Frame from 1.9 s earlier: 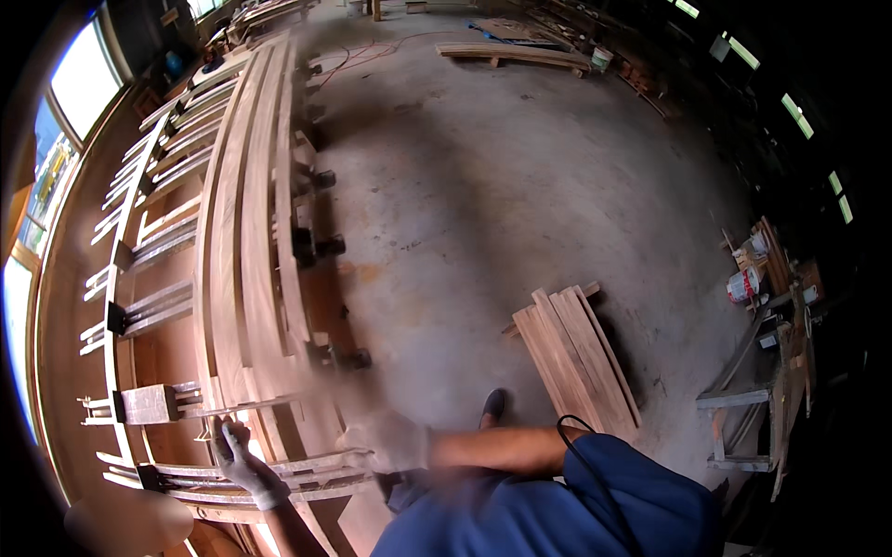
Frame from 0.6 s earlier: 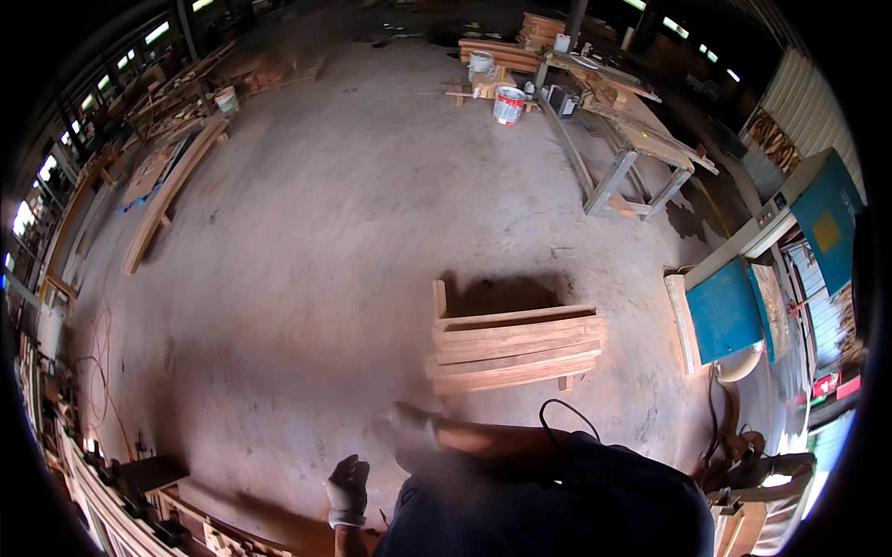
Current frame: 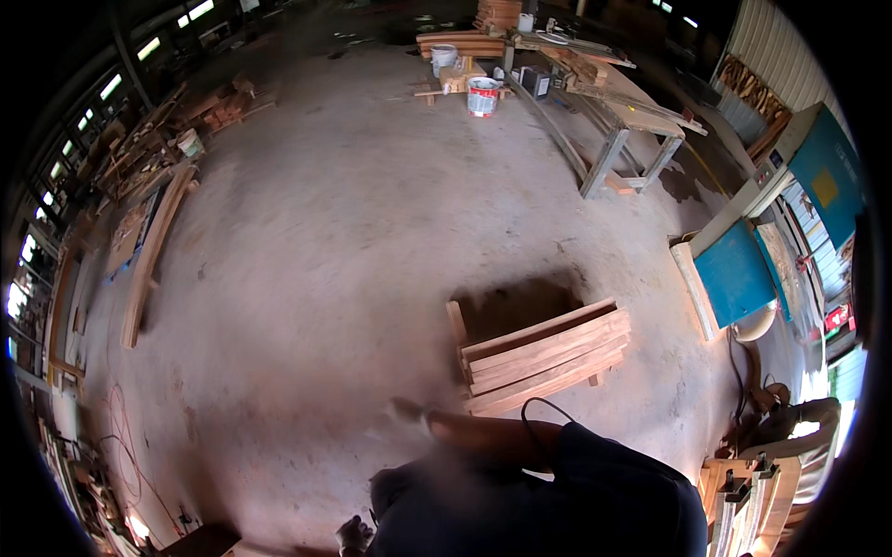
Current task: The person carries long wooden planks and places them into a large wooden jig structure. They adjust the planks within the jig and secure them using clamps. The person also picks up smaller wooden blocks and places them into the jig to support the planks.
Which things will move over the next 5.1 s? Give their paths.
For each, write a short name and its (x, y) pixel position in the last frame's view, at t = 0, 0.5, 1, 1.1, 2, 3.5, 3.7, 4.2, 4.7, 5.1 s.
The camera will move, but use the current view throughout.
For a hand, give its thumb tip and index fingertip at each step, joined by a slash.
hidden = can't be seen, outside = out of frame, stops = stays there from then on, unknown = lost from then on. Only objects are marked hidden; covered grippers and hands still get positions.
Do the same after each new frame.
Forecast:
left hand: (368, 510)/(365, 509) (317, 484)/(316, 484) (297, 485)/(298, 487) (291, 494)/(298, 493) (242, 464)/(252, 471) (166, 449)/(175, 453) (164, 453)/(173, 457) (114, 467)/(118, 470) (122, 471)/(124, 469) (114, 465)/(119, 466)
right hand: (371, 433)/(378, 433) (365, 402)/(372, 403) (276, 384)/(280, 388) (253, 384)/(259, 387) (146, 359)/(151, 361) (89, 399)/(92, 401) (87, 405)/(90, 407) (95, 375)/(97, 373) (94, 400)/(95, 398) (72, 433)/(75, 434)

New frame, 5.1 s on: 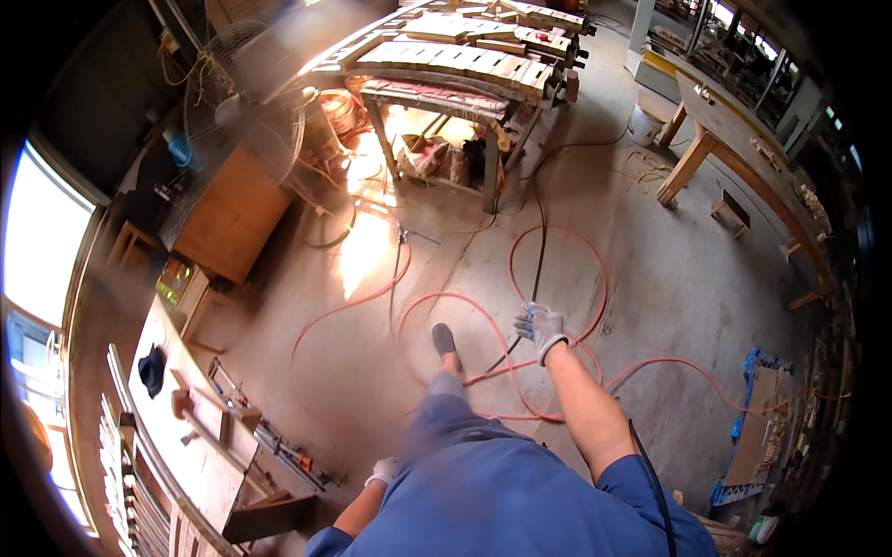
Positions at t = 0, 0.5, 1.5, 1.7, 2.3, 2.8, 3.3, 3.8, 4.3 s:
flat brown wooden block: hidden (434, 33) (434, 33) (434, 33) (434, 33) (434, 31) (401, 46) (384, 86) (379, 176)
left hand: (403, 459)/(400, 463) (399, 319)/(395, 320) (406, 267)/(407, 267) (398, 227)/(400, 230) (397, 221)/(392, 223) (392, 174)/(396, 178) (385, 50)/(392, 61) (400, 94)/(367, 95) (402, 181)/(362, 193)
right hand: (528, 303)/(525, 305) (559, 223)/(554, 229) (490, 81)/(488, 86) (484, 67)/(481, 72) (453, 48)/(466, 42) (443, 48)/(456, 41) (420, 51)/(419, 61) (438, 55)/(446, 42) (437, 51)/(444, 42)

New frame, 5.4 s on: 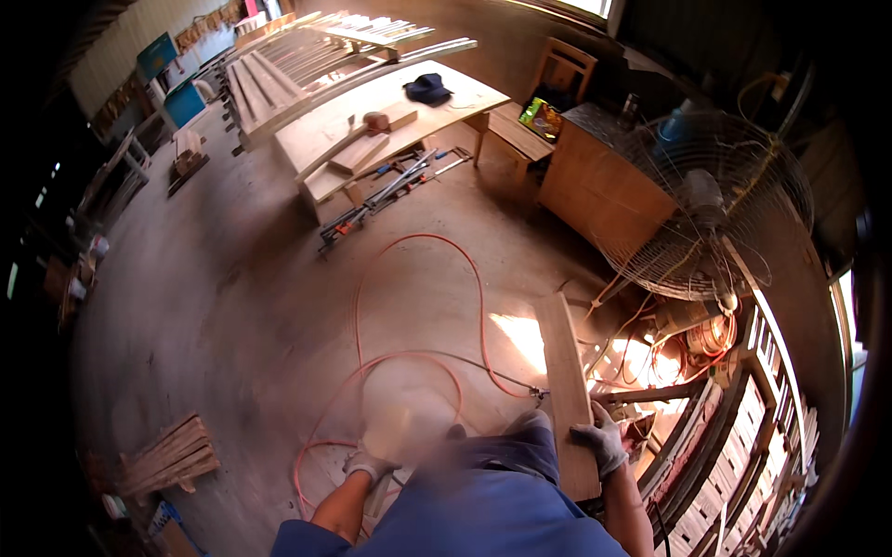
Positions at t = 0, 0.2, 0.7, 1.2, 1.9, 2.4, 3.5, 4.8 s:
flat brown wooden block: (386, 437) (351, 468) (336, 459) (248, 388) (182, 312) hidden (192, 172) (202, 153)
long thick pale wooden block: (569, 397) (491, 363) (330, 294) (251, 266) (185, 199) (179, 145) (227, 85) (354, 76)
left hand: (400, 467)/(360, 442) (376, 474)/(340, 469) (351, 446)/(326, 458) (295, 392)/(280, 407) (197, 314)/(189, 328) (196, 266)/(188, 277) (186, 181)/(187, 182) (210, 166)/(210, 166)
right hand: (575, 428)/(581, 401) (506, 397)/(522, 360) (354, 310)/(360, 283) (260, 266)/(270, 255) (194, 201)/(201, 192) (180, 145)/(191, 143) (215, 89)/(233, 88) (347, 79)/(366, 79)

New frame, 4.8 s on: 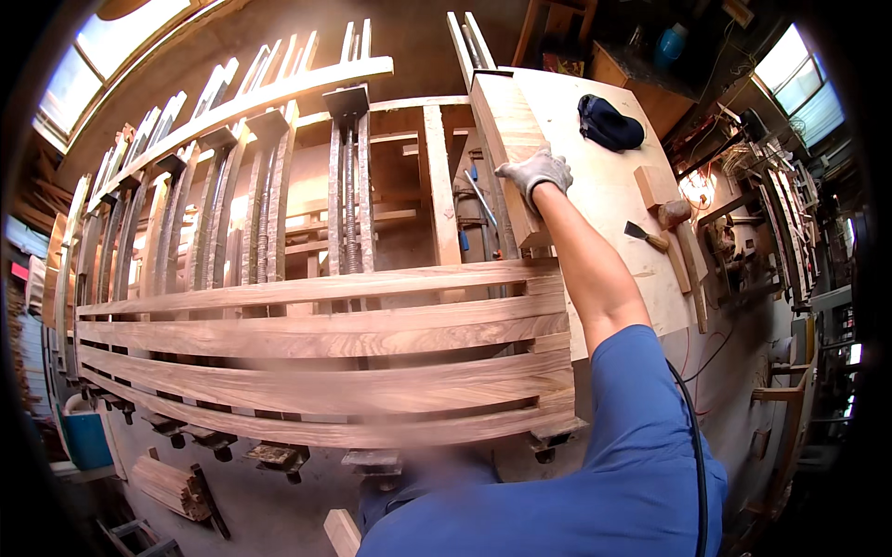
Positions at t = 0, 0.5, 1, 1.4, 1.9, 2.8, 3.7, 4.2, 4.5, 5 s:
flat brown wooden block: (343, 533) (346, 527) (349, 522) (341, 527) (312, 536) (153, 514) (79, 433) (62, 362) (65, 330) (75, 301)
left hand: (372, 518)/(348, 514) (375, 523)/(350, 519) (373, 537)/(349, 534) (366, 543)/(343, 538) (336, 539)/(320, 532) (162, 518)/(162, 509) (84, 441)/(87, 425) (71, 384)/(74, 375) (69, 350)/(75, 343) (78, 295)/(84, 287)
right hand: (503, 172)/(547, 154) (499, 187)/(548, 167) (499, 191)/(546, 162) (502, 179)/(553, 163) (524, 149)/(541, 146) (119, 460)/(124, 448) (90, 446)/(95, 437) (71, 378)/(78, 374) (73, 346)/(80, 343) (81, 317)/(86, 316)

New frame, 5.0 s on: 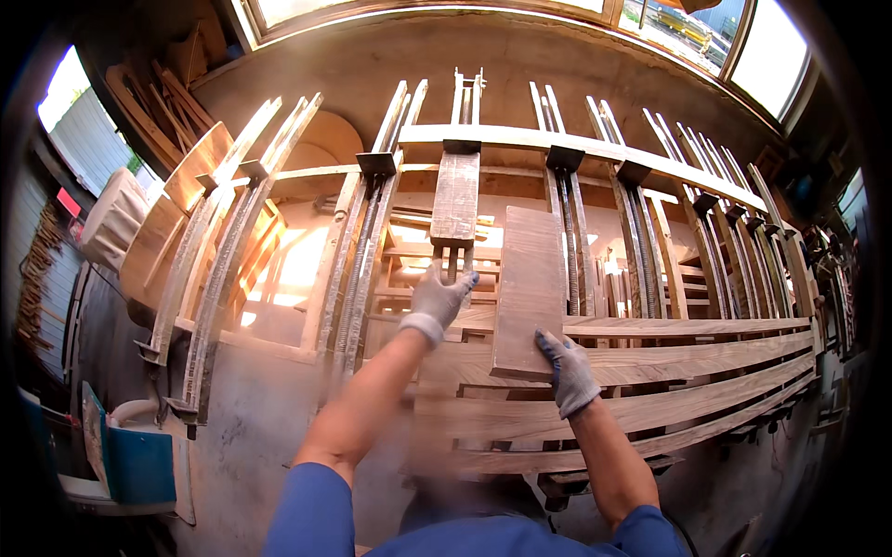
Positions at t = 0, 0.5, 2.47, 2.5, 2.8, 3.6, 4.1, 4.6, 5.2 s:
flat brown wooden block: (530, 292) (515, 245) (457, 205) stops
short weathered gray wooden block: (456, 199) (452, 196) (463, 275) (463, 275) (461, 283) (462, 290) (449, 283) (449, 283) (463, 280)
left hand: (478, 277)/(441, 265) (479, 234)/(423, 205) (399, 298)/(429, 243) (398, 299)/(429, 244) (396, 302)/(427, 254) (396, 304)/(429, 264) (436, 337)/(442, 297) (461, 342)/(459, 293) (441, 296)/(469, 296)
right hand: (544, 332)/(538, 332) (532, 282)/(526, 286) (516, 267)/(517, 282) (514, 269)/(516, 283) (509, 276)/(513, 292) (505, 289)/(518, 304) (563, 433)/(560, 435) (408, 499)/(426, 488) (433, 483)/(434, 477)

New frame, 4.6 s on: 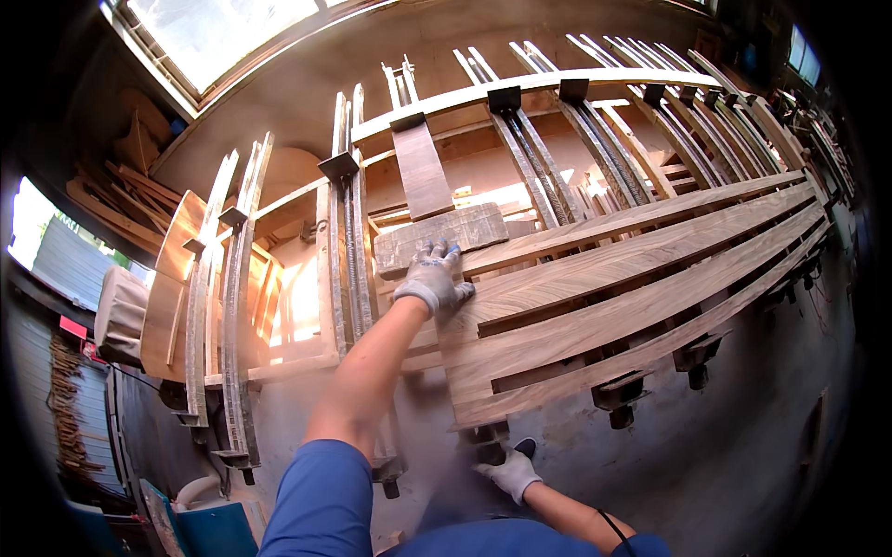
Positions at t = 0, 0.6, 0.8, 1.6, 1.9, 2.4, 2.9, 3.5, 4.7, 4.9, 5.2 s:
black clamp screw handle: (491, 453) (500, 449) (500, 451) (499, 451) (500, 453) (501, 457) (502, 448) (497, 457) (500, 453) (509, 453) (509, 455)
left hand: (471, 289)/(453, 246) (438, 255)/(465, 248) (438, 254)/(464, 248) (433, 254)/(460, 247) (436, 251)/(457, 246) (435, 257)/(463, 248) (444, 259)/(466, 247) (442, 258)/(461, 247) (443, 271)/(460, 248) (441, 259)/(454, 249) (430, 264)/(445, 253)
right hand: (474, 466)/(489, 451) (495, 443)/(495, 438) (517, 438)/(489, 444) (489, 449)/(498, 443) (511, 443)/(502, 443) (514, 444)/(505, 445) (506, 441)/(500, 442) (505, 444)/(487, 444) (482, 445)/(497, 450) (493, 449)/(502, 457) (496, 452)/(500, 452)

